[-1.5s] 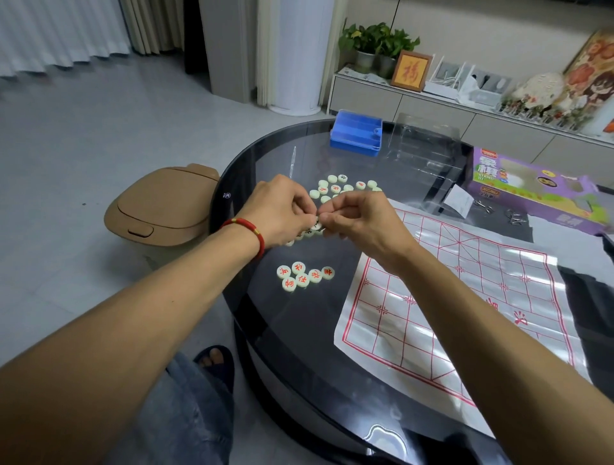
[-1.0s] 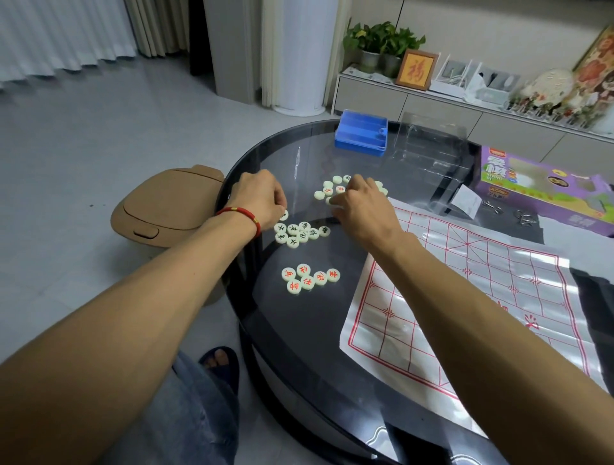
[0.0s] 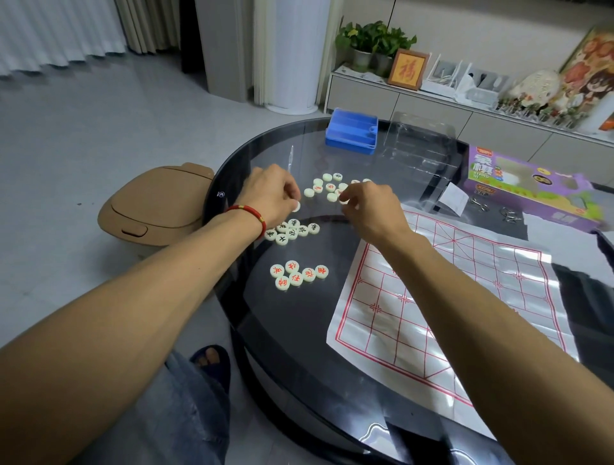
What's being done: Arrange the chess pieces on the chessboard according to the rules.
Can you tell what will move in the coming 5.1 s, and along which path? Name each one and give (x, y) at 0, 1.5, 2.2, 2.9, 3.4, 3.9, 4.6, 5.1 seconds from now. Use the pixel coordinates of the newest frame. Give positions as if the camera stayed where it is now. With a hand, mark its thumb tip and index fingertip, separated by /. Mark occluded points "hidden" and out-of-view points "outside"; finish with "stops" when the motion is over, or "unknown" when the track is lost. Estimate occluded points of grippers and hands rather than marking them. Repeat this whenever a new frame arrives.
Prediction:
round chess piece with black character: (296, 206) hidden hidden hidden (285, 217) stops
round chess piece with black character: (343, 200) (309, 214) (306, 220) stops
round chess piece with black character: hidden (345, 200) (335, 229) (320, 222) stops
round chess piece with red character: (309, 193) hidden hidden (310, 192) (315, 193) (313, 219) (310, 263) (307, 270)
left hand: (294, 202)/(299, 201) (308, 203)/(313, 206) (315, 197)/(320, 202) (306, 187)/(309, 181) (312, 186)/(311, 189) (327, 194)/(326, 196) (298, 190)/(309, 194) (267, 264)/(288, 263)
right hand: (348, 205)/(341, 202) (351, 204)/(349, 197) (342, 222)/(338, 227) (336, 212)/(329, 217) (351, 220)/(339, 218) (330, 214)/(332, 213) (309, 250)/(304, 253) (299, 271)/(286, 266)

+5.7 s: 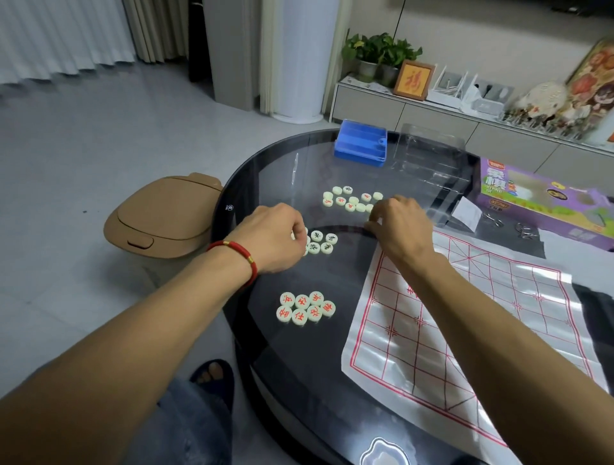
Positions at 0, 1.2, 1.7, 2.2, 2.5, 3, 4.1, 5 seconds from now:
round chess piece with black character: hidden (318, 221) (310, 226) (301, 231) stops
round chess piece with black character: hidden (357, 205) (345, 226) (318, 224) stops
round chess piece with red character: (327, 201) (327, 201) (328, 203) (329, 205) (281, 259) (271, 298) stops
round chess piece with red character: hidden hidden hidden hidden hidden hidden (346, 194) (330, 253)
left hand: (299, 236)/(308, 243) (311, 210)/(317, 216) (330, 210)/(334, 213) (327, 208)/(330, 202) (284, 254)/(290, 253) (269, 292)/(272, 289) (312, 269)/(314, 269) (331, 254)/(331, 249)
right hand: (370, 223)/(380, 221) (354, 204)/(358, 201) (341, 227)/(353, 224) (326, 215)/(337, 205) (334, 202)/(330, 201) (347, 226)/(350, 221) (346, 199)/(347, 188) (330, 265)/(333, 249)

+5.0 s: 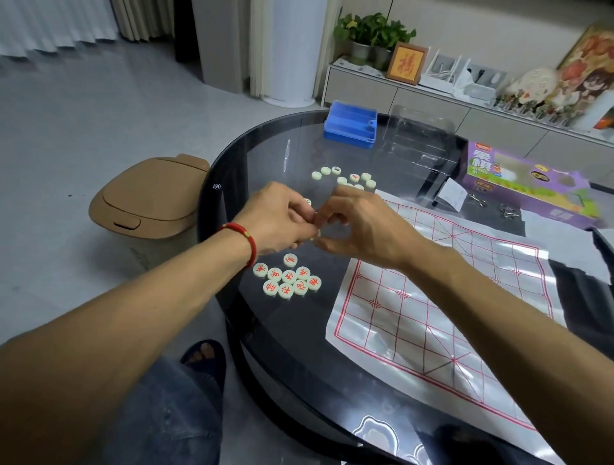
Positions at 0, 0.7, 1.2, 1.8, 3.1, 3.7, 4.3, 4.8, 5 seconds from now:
round chess piece with red character: (318, 231) (309, 265) stops
round chess piece with red character: hidden hidden (331, 216) (326, 268) stops
round chess piece with black character: hidden hidden hidden hidden (273, 193) (277, 205) stops
round chess piece with red character: (342, 180) (342, 180) (342, 180) (342, 180) (342, 180) (334, 201) (325, 225) (320, 257) (319, 258)
left hand: (317, 230)/(317, 225) (314, 247)/(325, 251) (334, 211)/(333, 201) (329, 258)/(332, 259) (266, 182)/(274, 187) (277, 181)/(284, 190) (329, 222)/(329, 220) (325, 244)/(329, 243) (324, 244)/(327, 246)
right hand: (316, 241)/(319, 226) (356, 198)/(362, 195) (333, 207)/(333, 209) (349, 190)/(355, 192) (352, 188)/(349, 177) (352, 194)/(354, 201) (348, 202)/(351, 217) (359, 182)/(357, 167) (352, 183)/(351, 175)

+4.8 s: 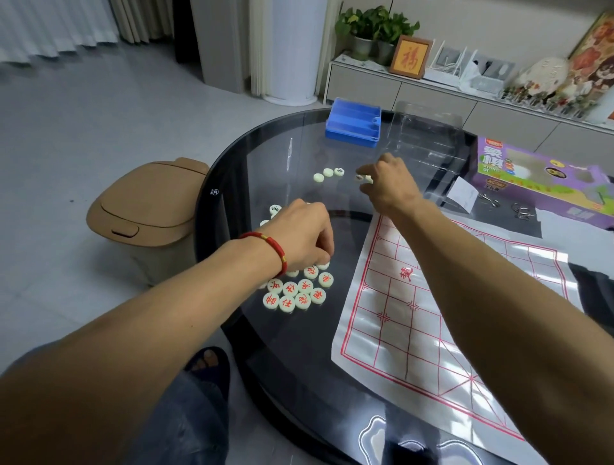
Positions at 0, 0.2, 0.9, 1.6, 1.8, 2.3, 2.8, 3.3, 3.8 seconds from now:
round chess piece with red character: (360, 176) (362, 180) (381, 194) (337, 188) (318, 188) (275, 263) stops
round chess piece with red character: (369, 176) (369, 176) (369, 176) (369, 176) (369, 176) (369, 176) (345, 194) (315, 216) (305, 254)
left hand: (329, 251)/(332, 250) (328, 252)/(331, 254) (310, 210)/(319, 211) (311, 183)/(316, 178) (321, 183)/(319, 183) (283, 258)/(284, 253) (275, 253)/(279, 257) (321, 224)/(314, 217) (300, 240)/(309, 245)
right hand: (364, 184)/(361, 167) (356, 185)/(356, 176) (369, 195)/(367, 194) (346, 181)/(340, 192) (327, 177)/(321, 194) (392, 184)/(386, 181) (364, 186)/(363, 186) (320, 208)/(319, 215) (352, 182)/(349, 168)

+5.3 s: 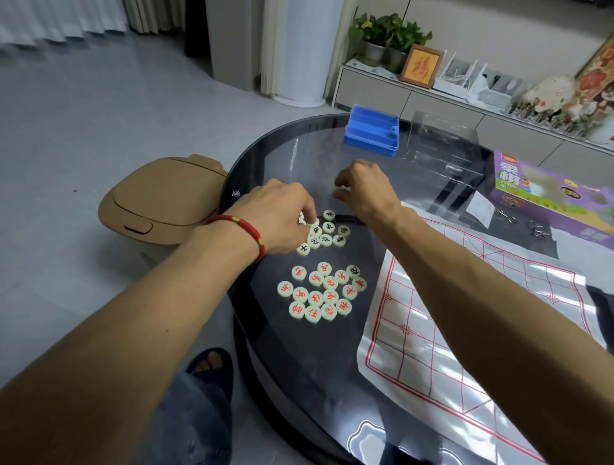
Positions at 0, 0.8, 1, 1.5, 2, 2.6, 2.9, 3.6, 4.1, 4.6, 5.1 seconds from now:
round chess piece with black character: (343, 230) (343, 230) (343, 230) (343, 230) (343, 230) (343, 230) (343, 230) (342, 227) (341, 209) hidden hidden
round chess piece with black character: (329, 215) (329, 215) (329, 215) (329, 215) (329, 215) (329, 215) (329, 215) (329, 214) (328, 199) hidden hidden
round chess piece with black character: (353, 271) (353, 271) (353, 271) (349, 246) (349, 241) (349, 241) (349, 241) hidden hidden hidden hidden
round chess piece with red character: hidden (362, 253) (360, 257) (368, 253) (348, 267) (348, 267) (348, 267) (348, 267) (348, 267) (348, 264) (385, 249)
round chess piece with black character: (368, 191) (368, 191) (368, 191) (368, 191) (368, 191) (370, 210) (371, 226) (355, 225) (356, 214) stops
left hand: (307, 225)/(320, 218) (317, 230)/(323, 228) (324, 234)/(329, 232) (327, 238)/(362, 237) (314, 205)/(333, 198) (307, 195)/(324, 188) (303, 207)/(315, 197) (311, 250)/(304, 199) (311, 230)/(312, 187) (325, 259)/(331, 240) (345, 240)/(358, 229)
right hand: (336, 193)/(339, 184) (369, 247)/(359, 247) (365, 247)/(357, 246) (375, 244)/(369, 245) (370, 204)/(360, 205) (369, 201)/(367, 209) (375, 215)/(370, 225) (334, 246)/(334, 206) (338, 223)/(344, 195) (355, 276)/(342, 254) (393, 255)/(391, 245)

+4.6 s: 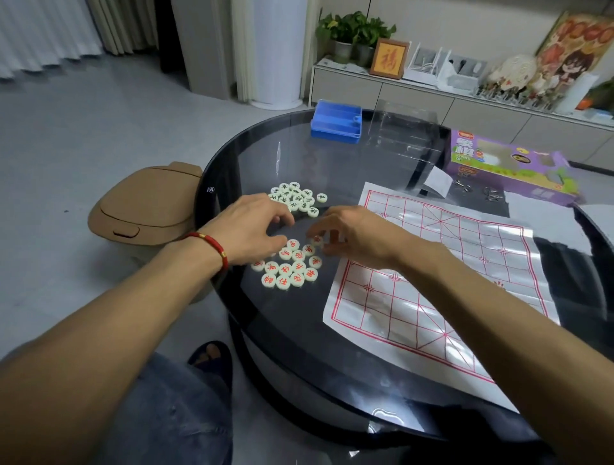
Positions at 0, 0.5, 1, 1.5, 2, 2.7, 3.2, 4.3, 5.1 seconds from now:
round chess piece with red character: (317, 241) (348, 224) hidden hidden hidden hidden hidden hidden hidden
round chess piece with red character: hidden hidden hidden hidden (322, 241) (318, 246) hidden (405, 224) hidden
left hand: (289, 234)/(295, 218) (306, 216)/(317, 206) (294, 212)/(321, 207) (280, 217)/(296, 210) (292, 216)/(306, 208) (298, 215)/(312, 205) (295, 217)/(309, 210) (298, 281)/(308, 230) (307, 264)/(313, 221)
right hand: (321, 249)/(308, 231) (352, 226)/(351, 218) (412, 230)/(408, 217) (309, 260)/(303, 248) (315, 242)/(317, 239) (309, 245)/(308, 229) (399, 212)/(406, 208) (318, 261)/(310, 249) (400, 230)/(405, 225)

